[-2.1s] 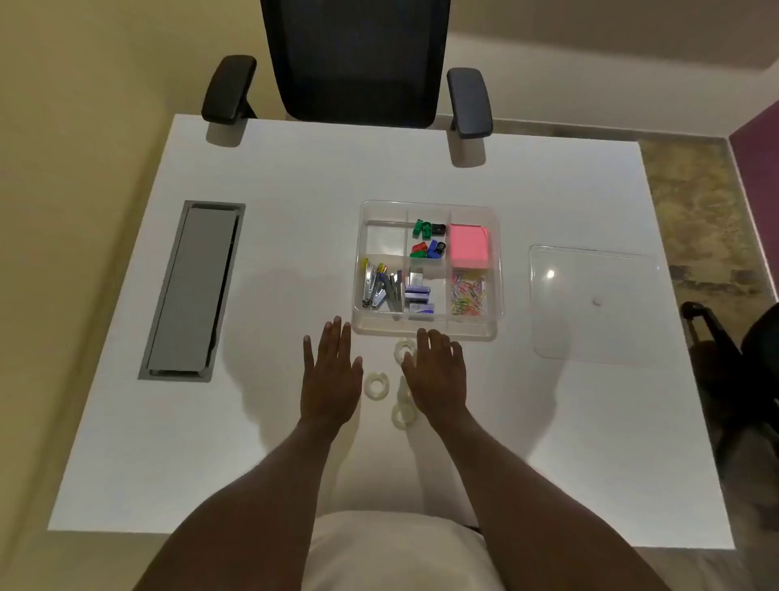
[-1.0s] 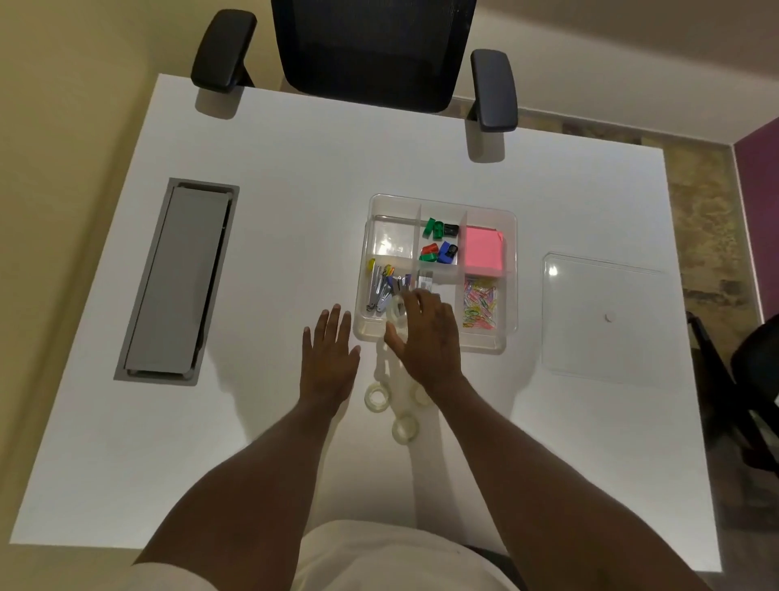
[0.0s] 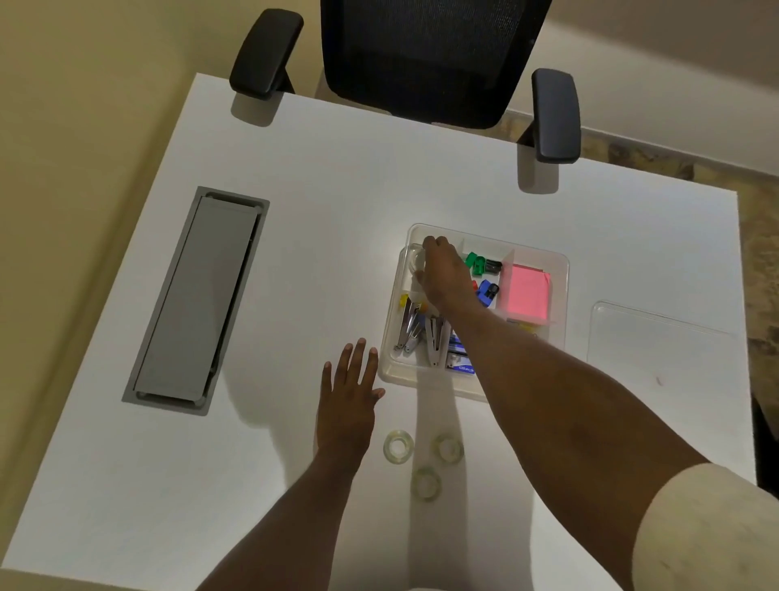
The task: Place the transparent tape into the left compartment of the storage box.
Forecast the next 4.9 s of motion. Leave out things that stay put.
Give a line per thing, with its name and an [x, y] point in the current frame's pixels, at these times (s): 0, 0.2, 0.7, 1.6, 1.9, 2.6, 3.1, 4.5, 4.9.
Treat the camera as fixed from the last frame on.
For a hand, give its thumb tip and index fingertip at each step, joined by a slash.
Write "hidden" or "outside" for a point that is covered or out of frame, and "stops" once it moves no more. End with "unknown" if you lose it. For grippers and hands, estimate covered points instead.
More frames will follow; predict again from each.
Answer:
transparent tape roll: [448, 448] [448, 448] [448, 448] [444, 446] [436, 399] [432, 270] [431, 268] [438, 265] [438, 265]
transparent tape roll: [398, 447] [398, 447] [398, 447] [398, 447] [398, 447] [398, 447] [398, 447] [394, 444] [403, 419]
right hand: [425, 273]/[429, 252] [430, 275]/[432, 256] [428, 367]/[430, 351] [436, 456]/[453, 430] [425, 418]/[444, 387] [441, 281]/[442, 261] [455, 272]/[447, 259] [386, 465]/[397, 426] [391, 433]/[404, 400]

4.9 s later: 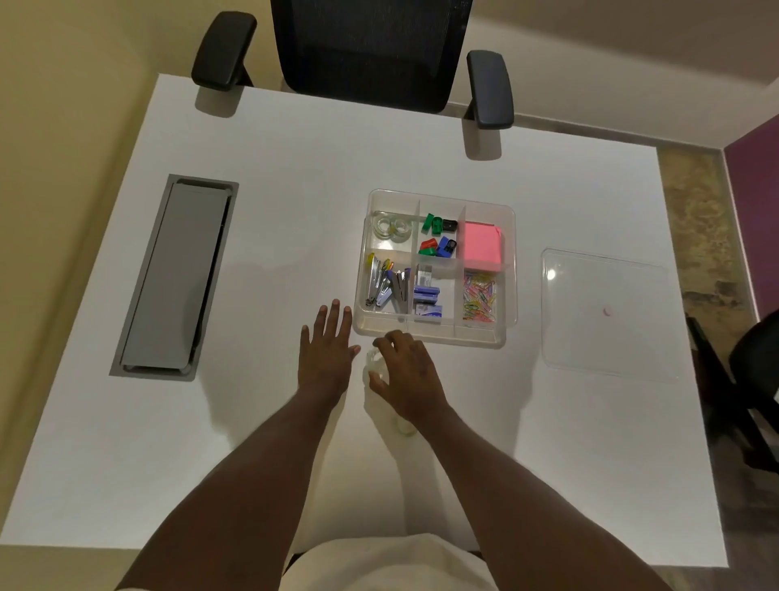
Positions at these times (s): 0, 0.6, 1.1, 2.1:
transparent tape roll: [379, 363] [395, 233] [380, 241] [385, 243]
right hand: [368, 376]/[378, 345] [389, 244]/[397, 219] [383, 237]/[389, 213] [393, 377]/[402, 360]

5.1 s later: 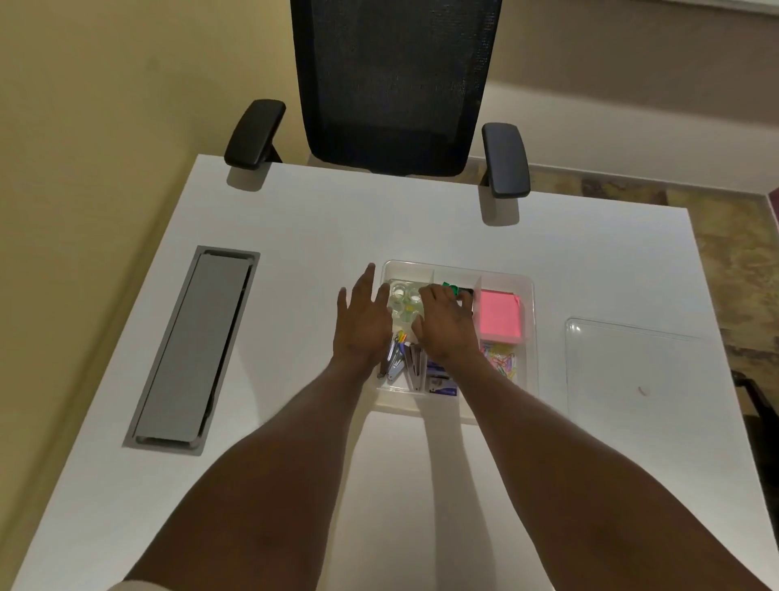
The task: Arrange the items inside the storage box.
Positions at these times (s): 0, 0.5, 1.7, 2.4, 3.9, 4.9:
left hand: [386, 308]/[383, 283] [402, 300]/[393, 291] [414, 299]/[401, 289] [400, 311]/[396, 311] [399, 316]/[397, 311] [473, 415]/[465, 393]
right hand: [420, 318]/[424, 296] [406, 316]/[416, 296] [406, 320]/[414, 288] [405, 326]/[418, 326] [422, 338]/[422, 318] [535, 449]/[544, 426]

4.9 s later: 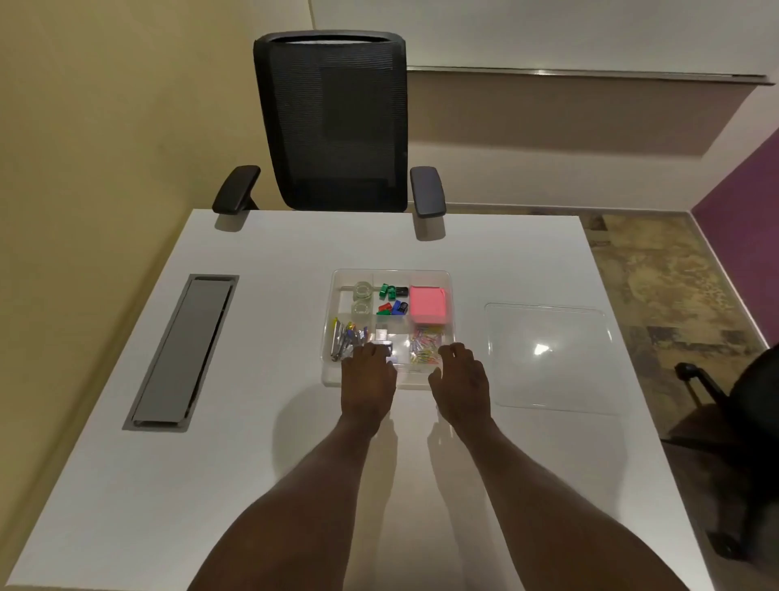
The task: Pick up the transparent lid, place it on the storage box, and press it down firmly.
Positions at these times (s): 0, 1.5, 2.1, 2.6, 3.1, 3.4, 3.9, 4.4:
transparent plastic lid: [551, 355] [547, 354] [540, 352] [531, 306] [459, 278] [410, 269] [384, 279] [382, 310]
left hand: [389, 360]/[386, 348] [508, 351]/[482, 332] [498, 340]/[479, 330] [461, 300]/[459, 284] [375, 271]/[373, 264] [326, 266]/[325, 259] [298, 274]/[300, 272] [306, 309]/[302, 304]
right hand: [441, 384]/[446, 366] [597, 347]/[617, 338] [612, 348]/[615, 339] [620, 317]/[611, 302] [549, 280]/[541, 274] [509, 277]/[498, 270] [475, 264]/[476, 272] [452, 298]/[460, 296]

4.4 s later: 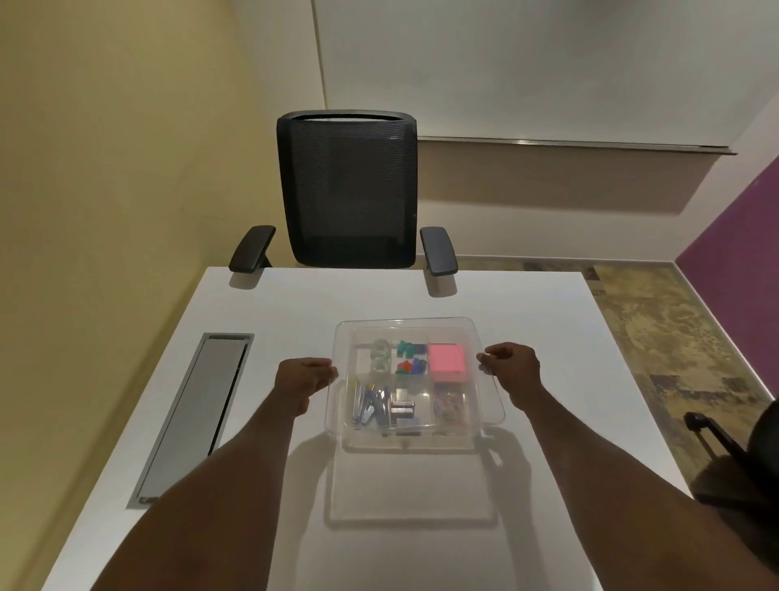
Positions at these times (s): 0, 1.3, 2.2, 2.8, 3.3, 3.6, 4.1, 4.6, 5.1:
left hand: [335, 373]/[329, 367] [350, 373]/[345, 369] [443, 344]/[440, 318] [398, 344]/[382, 322] [374, 343]/[357, 326] [370, 375]/[356, 352] [370, 388]/[355, 367] [405, 389]/[398, 362] [408, 393]/[397, 364]
right hand: [481, 361]/[489, 358] [473, 368]/[474, 368] [446, 341]/[459, 319] [445, 351]/[455, 325] [443, 354]/[453, 327] [443, 355]/[452, 327] [442, 361]/[451, 331] [444, 369]/[453, 344] [445, 404]/[460, 381]

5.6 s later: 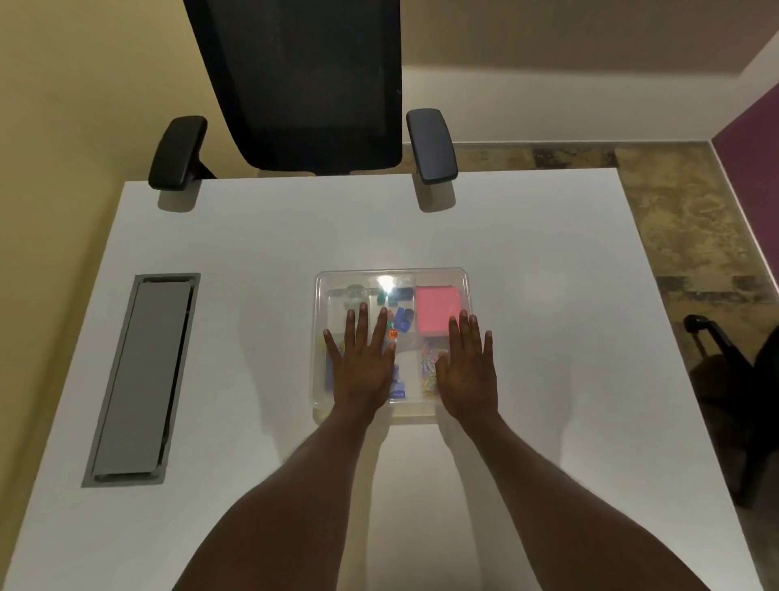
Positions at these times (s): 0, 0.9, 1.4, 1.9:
transparent plastic lid: [393, 335] [394, 335] [397, 294] [399, 285]
clear compartment storage box: [393, 344] [396, 336] [399, 302] [399, 293]
left hand: [393, 345]/[380, 311] [388, 404]/[381, 360] [388, 360]/[385, 316] [393, 343]/[386, 306]
right hand: [440, 353]/[456, 322] [393, 404]/[400, 359] [400, 354]/[404, 316] [398, 337]/[405, 301]

